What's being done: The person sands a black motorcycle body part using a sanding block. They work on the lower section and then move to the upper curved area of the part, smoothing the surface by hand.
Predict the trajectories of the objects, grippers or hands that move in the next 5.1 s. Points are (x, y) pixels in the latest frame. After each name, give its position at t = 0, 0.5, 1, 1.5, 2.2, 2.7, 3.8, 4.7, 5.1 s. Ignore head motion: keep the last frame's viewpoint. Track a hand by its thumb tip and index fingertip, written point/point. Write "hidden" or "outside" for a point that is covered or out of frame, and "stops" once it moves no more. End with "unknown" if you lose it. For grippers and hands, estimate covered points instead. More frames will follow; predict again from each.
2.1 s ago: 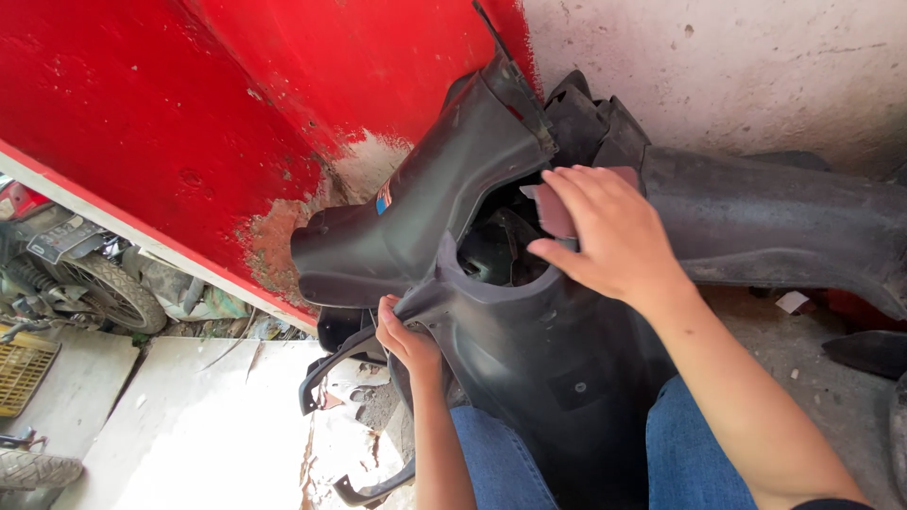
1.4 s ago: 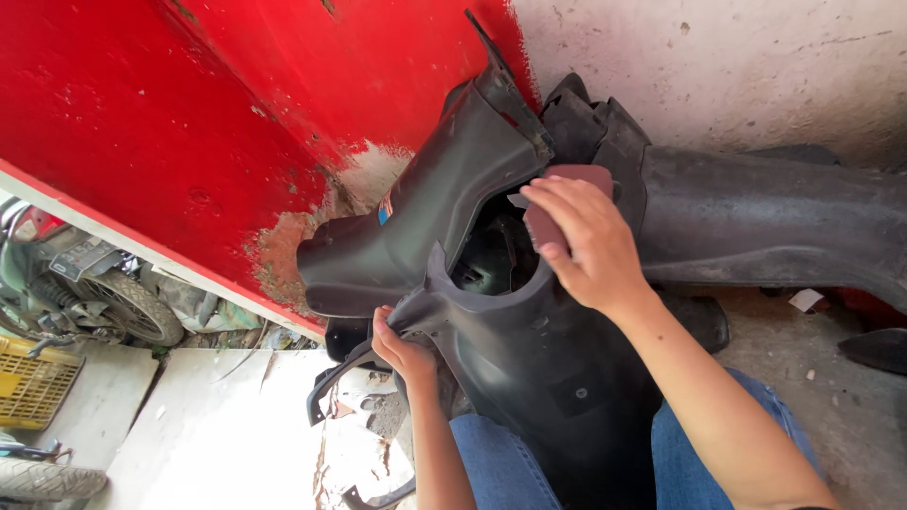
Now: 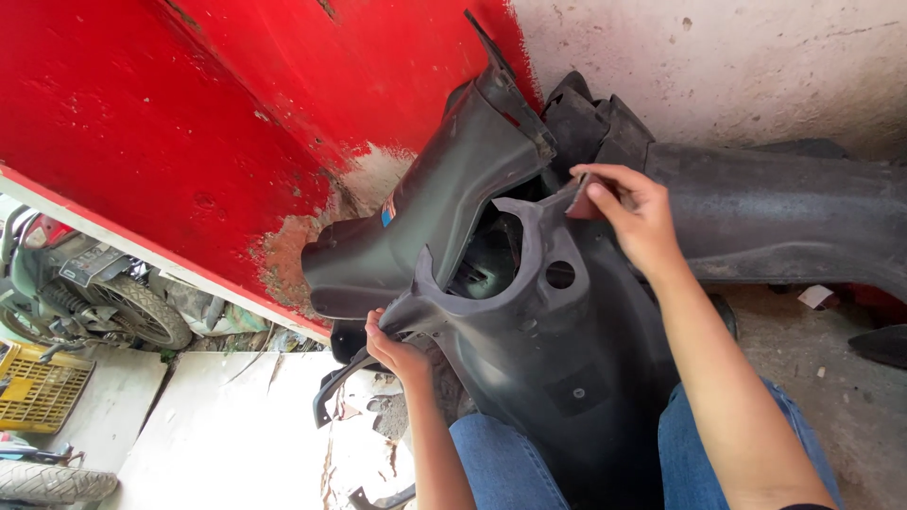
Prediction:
black motorcycle leg shield panel with round collar: (546, 368) (549, 365) (553, 355) (554, 351) (545, 348) (548, 365) (552, 376) stops
reddish-brown sandpaper: (585, 200) (588, 203) (594, 205) (600, 194) (598, 178) (606, 199) (595, 203) (600, 202) (604, 206)
left hand: (366, 327)/(390, 317) (357, 334)/(379, 314) (354, 338)/(366, 313) (357, 331)/(373, 309) (401, 333)/(386, 320) (411, 333)/(395, 322) (409, 332)/(403, 314) stops
right hand: (591, 188)/(582, 170) (597, 192)/(585, 176) (603, 194)/(594, 181) (617, 180)/(576, 179) (605, 159)/(586, 181) (613, 175)/(587, 172) (599, 196)/(582, 170) (633, 176)/(576, 172) (641, 172)/(581, 180)

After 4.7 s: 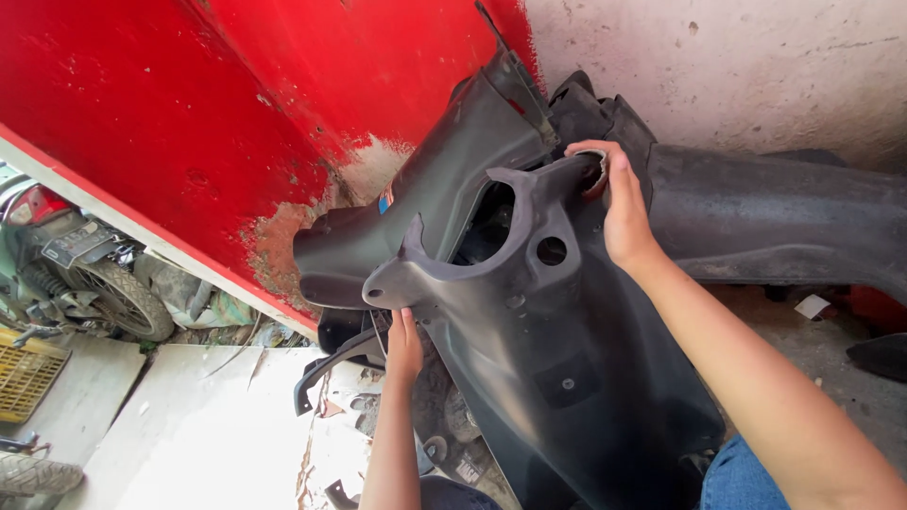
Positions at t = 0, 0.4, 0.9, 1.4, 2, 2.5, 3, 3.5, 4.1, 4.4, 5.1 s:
reddish-brown sandpaper: (597, 173) (601, 185) (599, 170) (576, 152) (517, 217) (468, 248) (459, 250) (463, 258) (462, 247) (426, 248) (456, 251)
right hand: (628, 146)/(576, 147) (637, 152)/(581, 161) (631, 150)/(582, 138) (589, 175)/(582, 135) (489, 311)/(485, 241) (473, 282)/(457, 250) (474, 287)/(450, 250) (482, 285)/(457, 243) (476, 280)/(455, 241) (424, 278)/(412, 243) (445, 279)/(435, 245)

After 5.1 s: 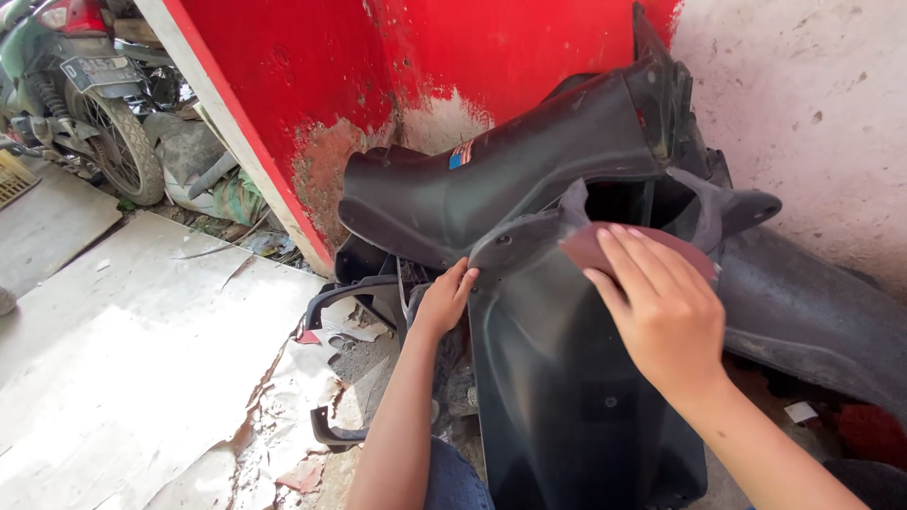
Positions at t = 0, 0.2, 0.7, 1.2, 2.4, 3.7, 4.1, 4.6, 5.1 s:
reddish-brown sandpaper: (624, 248) (604, 235) (629, 247) (673, 234) (698, 214) (656, 249) (654, 244) (654, 239) (630, 246)
left hand: (473, 268)/(469, 262) (472, 269)/(471, 263) (471, 269)/(468, 257) (471, 268)/(469, 256) (472, 268)/(472, 258) (472, 268)/(471, 257) (460, 253)/(468, 242) (549, 191)/(555, 186) (540, 186)/(556, 192)
right hand: (593, 271)/(606, 234) (571, 254)/(585, 218) (616, 284)/(610, 240) (669, 292)/(655, 242) (699, 255)/(688, 223) (641, 284)/(635, 251) (631, 273)/(636, 244) (636, 268)/(645, 234) (613, 265)/(620, 231)

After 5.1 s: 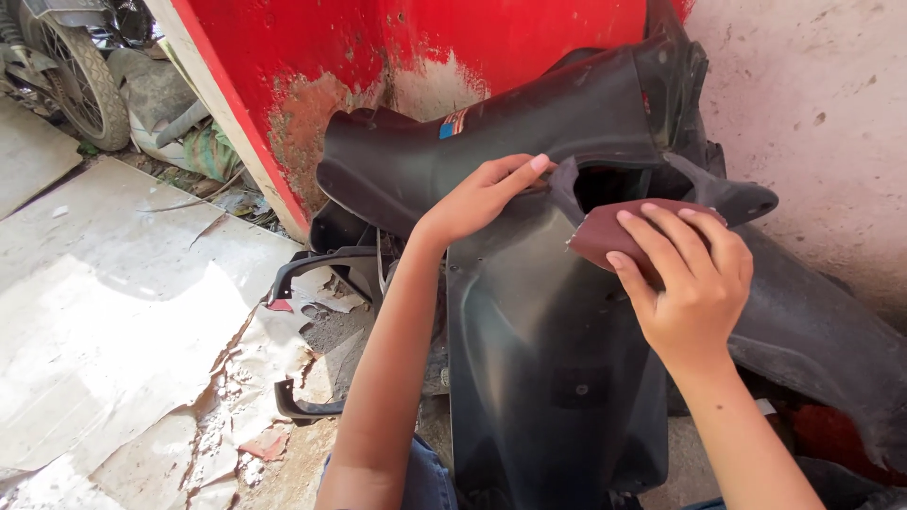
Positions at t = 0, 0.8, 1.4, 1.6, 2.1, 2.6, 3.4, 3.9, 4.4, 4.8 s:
black motorcycle leg shield panel with round collar: (560, 354) (555, 373) (563, 373) (570, 376) (583, 355) (572, 357) (564, 357) (564, 356) (564, 351) (568, 363)
reddish-brown sandpaper: (631, 234) (565, 268) (582, 252) (577, 258) (573, 278) (549, 275) (592, 264) (568, 278) (566, 276) (582, 295)
left hand: (539, 161)/(555, 169) (506, 148)/(525, 136) (509, 181)/(506, 155) (522, 214)/(521, 197) (562, 291)/(564, 254) (557, 307)/(535, 255) (588, 298)/(572, 241) (563, 298)/(556, 249) (566, 302)/(566, 262) (580, 329)/(586, 285)
right hand: (610, 253)/(622, 217) (543, 317)/(534, 281) (551, 307)/(547, 267) (557, 308)/(549, 270) (648, 294)/(647, 297) (770, 182)/(757, 219) (777, 191)/(762, 212) stops

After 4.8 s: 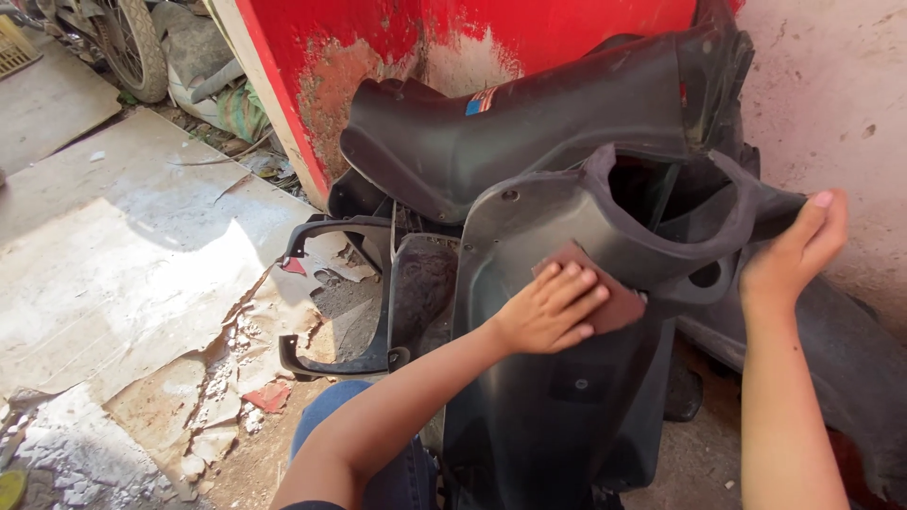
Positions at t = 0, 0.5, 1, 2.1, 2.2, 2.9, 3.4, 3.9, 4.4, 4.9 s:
reddish-brown sandpaper: (595, 290) (606, 256) (633, 268) (638, 263) (647, 283) (649, 293) (622, 261) (635, 288) (651, 279) (603, 245)
left hand: (589, 325)/(600, 281) (591, 293)/(603, 243) (609, 296)/(654, 281) (626, 304)/(681, 290) (630, 316)/(698, 315) (630, 320)/(682, 314) (604, 309)/(653, 300) (627, 343)/(677, 319) (621, 324)/(684, 311) (616, 308)/(652, 288)

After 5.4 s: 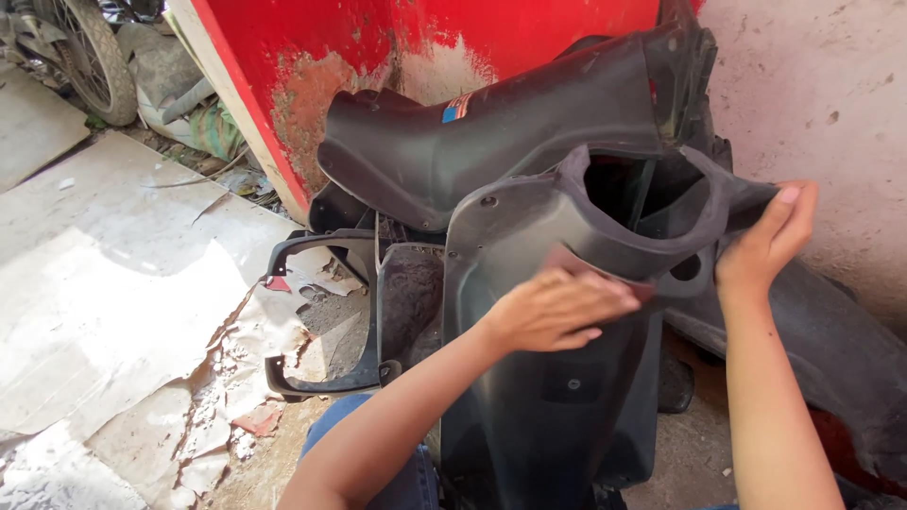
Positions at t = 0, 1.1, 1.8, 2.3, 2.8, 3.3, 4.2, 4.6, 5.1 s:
reddish-brown sandpaper: (595, 278) (590, 231) (583, 224) (635, 282) (620, 225) (612, 276) (590, 235) (593, 227) (385, 183)
left hand: (598, 320)/(624, 285) (592, 279)/(594, 228) (588, 278)/(592, 231) (628, 318)/(675, 309) (611, 271)/(667, 259) (607, 304)/(655, 312) (597, 279)/(576, 218) (597, 281)/(586, 223) (427, 210)/(356, 172)

